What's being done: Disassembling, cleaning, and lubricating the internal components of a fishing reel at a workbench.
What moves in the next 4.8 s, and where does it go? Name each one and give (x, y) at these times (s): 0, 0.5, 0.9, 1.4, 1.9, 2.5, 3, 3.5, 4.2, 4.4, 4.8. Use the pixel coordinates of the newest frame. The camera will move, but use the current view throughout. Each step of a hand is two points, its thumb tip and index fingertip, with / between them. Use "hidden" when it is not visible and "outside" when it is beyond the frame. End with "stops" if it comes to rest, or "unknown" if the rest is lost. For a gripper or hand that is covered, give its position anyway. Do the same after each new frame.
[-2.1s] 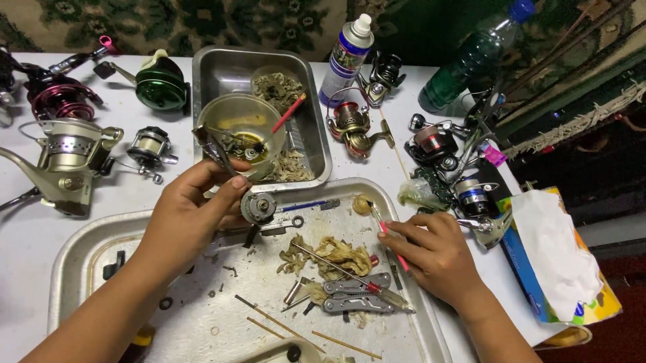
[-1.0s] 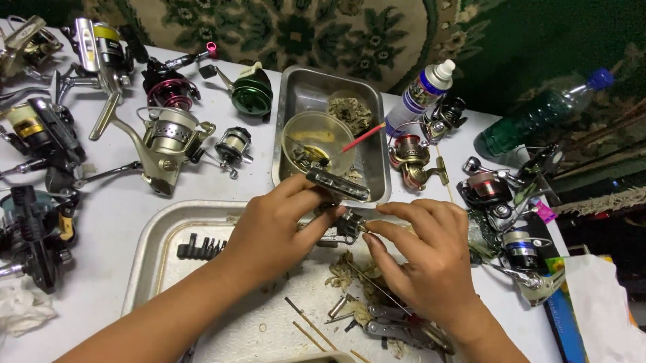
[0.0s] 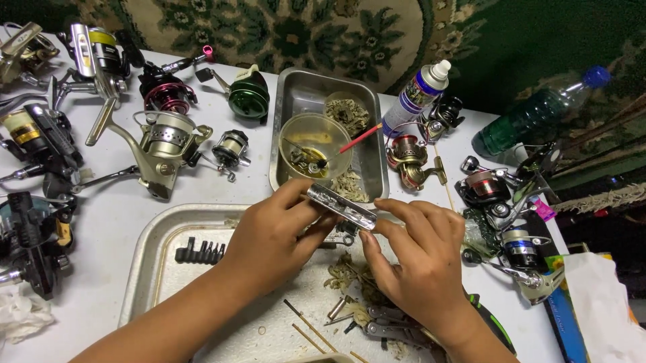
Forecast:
dark open fishing reel body: (340, 213) (342, 217) (343, 218) (324, 212) (320, 217) (317, 217) (303, 204) (303, 169) (300, 195) (294, 196) (287, 179)
crumpled stained tissue: (369, 286) (369, 286) (369, 286) (373, 279) (377, 274) (379, 273) (393, 281) (401, 272) (358, 262) (363, 252) (363, 250)
left hand: (333, 223)/(330, 207) (334, 228)/(327, 217) (332, 229)/(321, 224) (332, 219)/(334, 196) (337, 225)/(338, 211) (326, 212)/(327, 202) (306, 198)/(313, 187) (293, 166)/(299, 146) (295, 187)/(308, 175) (286, 188)/(299, 176) (273, 172)/(282, 157)
right hand: (363, 231)/(374, 228) (367, 232)/(377, 226) (369, 235)/(373, 226) (389, 292)/(387, 280) (404, 287)/(391, 265) (408, 295)/(402, 280) (406, 287)/(407, 276) (417, 291)/(421, 286) (368, 265)/(373, 258) (374, 256)/(373, 249) (381, 261)/(379, 261)

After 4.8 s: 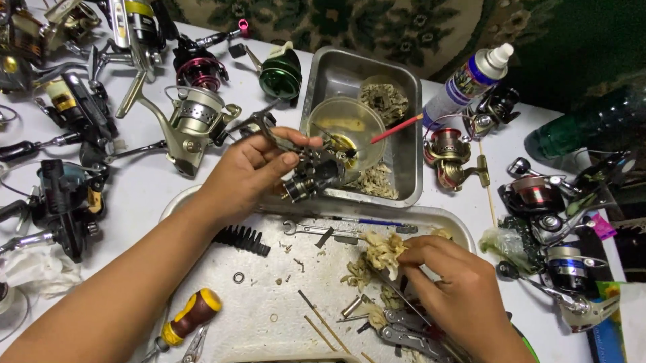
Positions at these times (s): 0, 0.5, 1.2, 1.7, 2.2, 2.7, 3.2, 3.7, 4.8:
dark open fishing reel body: (311, 166) (313, 163) (308, 152) (312, 194) (258, 198) (250, 203) (240, 205) (245, 212) (245, 212)
crumpled stained tissue: (385, 250) (394, 235) (385, 261) (389, 255) stops
clear plastic solvent cup: (345, 134) (345, 134) (345, 134) (345, 134) (345, 134) (345, 134) (345, 134) (344, 137) (365, 148)
small red cleaning brush: (396, 129) (396, 129) (396, 129) (396, 129) (396, 129) (396, 129) (396, 129) (396, 129) (395, 173)
left hand: (295, 159)/(306, 144) (295, 156)/(304, 143) (286, 146)/(298, 123) (302, 190)/(323, 158) (239, 179)/(267, 161) (200, 182)/(200, 148) (219, 162)/(230, 122) (313, 125)/(308, 104) (328, 153)/(344, 129)
right hand: (404, 265)/(400, 265) (407, 248)/(408, 243) (398, 274)/(390, 262) (336, 260)/(322, 186) (266, 247)/(233, 194) (261, 231)/(246, 207) (245, 236)/(251, 205) (387, 156)/(407, 146) (377, 178)/(375, 170)

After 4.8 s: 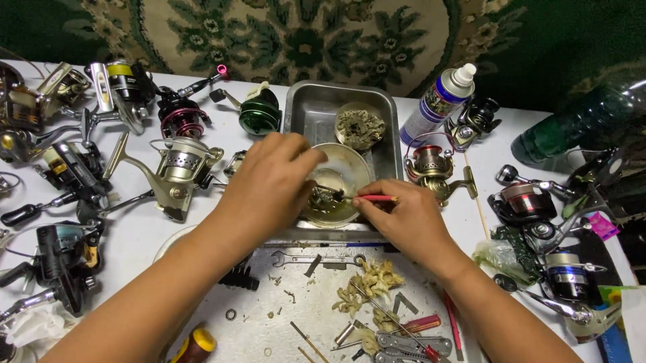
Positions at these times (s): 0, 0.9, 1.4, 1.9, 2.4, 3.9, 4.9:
small red cleaning brush: (373, 199) (373, 199) (383, 189) (358, 181) (369, 173) (382, 169) (373, 168)
left hand: (306, 187)/(318, 164) (308, 183)/(311, 186) (301, 172)/(305, 170) (290, 173)/(297, 173) (306, 169)/(314, 141) (286, 167)/(298, 151) (299, 166)/(312, 155)
right hand: (357, 205)/(354, 198) (357, 200)/(356, 198) (371, 190)/(366, 184) (354, 188)/(348, 181) (354, 175)/(349, 166) (370, 169)/(367, 165) (367, 172)/(364, 164)

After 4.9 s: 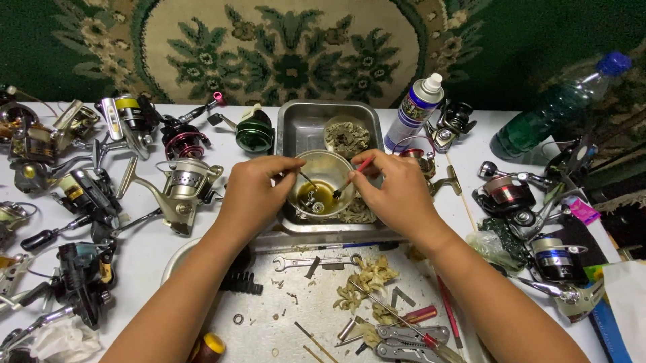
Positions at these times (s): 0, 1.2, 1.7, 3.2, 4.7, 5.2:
clear plastic solvent cup: (320, 185) (320, 185) (320, 185) (337, 189) stops
small red cleaning brush: (358, 169) (353, 175) (352, 188) (350, 228) (362, 215) (359, 221)
left hand: (292, 174)/(303, 162) (320, 191)/(320, 188) (321, 194)/(319, 189) (329, 190)/(324, 185) (321, 186)/(323, 182) (320, 187)/(323, 181)
right hand: (354, 174)/(350, 166) (351, 185)/(348, 177) (352, 195)/(346, 189) (355, 235)/(343, 225) (354, 217)/(347, 211) (352, 222)/(342, 216)

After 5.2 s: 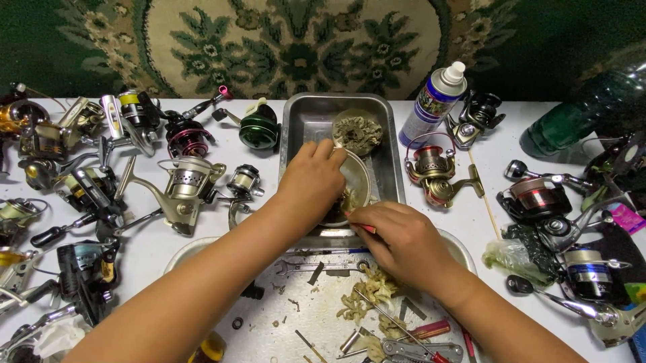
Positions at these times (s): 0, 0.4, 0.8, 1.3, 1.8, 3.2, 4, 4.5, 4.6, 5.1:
crumpled stained tissue: (378, 284) (378, 284) (378, 284) (378, 284) (378, 284) (378, 284) (384, 305) (400, 305) (403, 305) (417, 306)
clear plastic solvent cup: (341, 187) (340, 188) (341, 187) (341, 188) (324, 188) stops
small red cleaning brush: (364, 227) (362, 227) (361, 229) (363, 218) (358, 199) (352, 204) stops
small flat dark metal strip: (316, 273) (316, 273) (316, 273) (316, 273) (316, 273) (316, 273) (316, 273) (316, 273) (319, 273) (339, 241)
left hand: (326, 186)/(330, 180) (320, 188)/(322, 182) (318, 191)/(319, 186) (324, 193)/(326, 187) (323, 182)/(329, 170) (315, 190)/(325, 178) (317, 184)/(326, 174) (309, 182)/(319, 171) stops
right hand: (356, 228)/(345, 221) (358, 230)/(348, 223) (357, 229)/(346, 224) (356, 220)/(348, 216) (350, 209)/(344, 204) (415, 234)/(407, 220) (377, 298)/(375, 288) (330, 276)/(325, 266) (329, 278)/(324, 270) (342, 247)/(340, 246)

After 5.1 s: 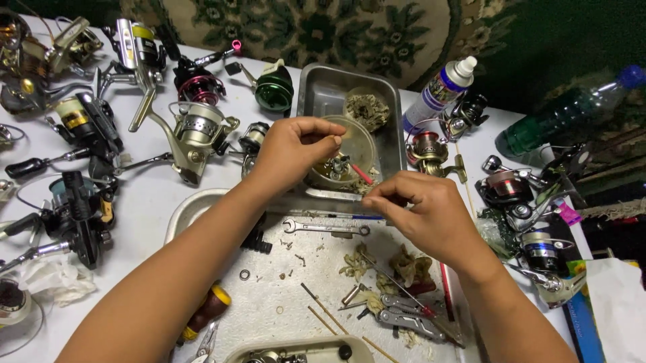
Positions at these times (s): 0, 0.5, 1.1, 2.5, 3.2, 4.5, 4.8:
small red cleaning brush: (360, 173) (360, 173) (360, 173) (368, 152) (398, 130) (405, 126) (401, 123)
small flat dark metal strip: (365, 195) (381, 166) (357, 145) (338, 129) (338, 130) (345, 133) (348, 135)
left hand: (337, 142)/(343, 130) (338, 142)/(346, 132) (350, 148)/(350, 140) (329, 134)/(329, 130) (333, 137)/(336, 130) (342, 140)/(341, 133) (344, 141)/(343, 133)
right hand: (367, 201)/(365, 200) (392, 171)/(384, 163) (367, 152)/(361, 110) (362, 156)/(362, 150) (387, 131)/(387, 127) (388, 132)/(393, 117) (364, 141)/(368, 120)

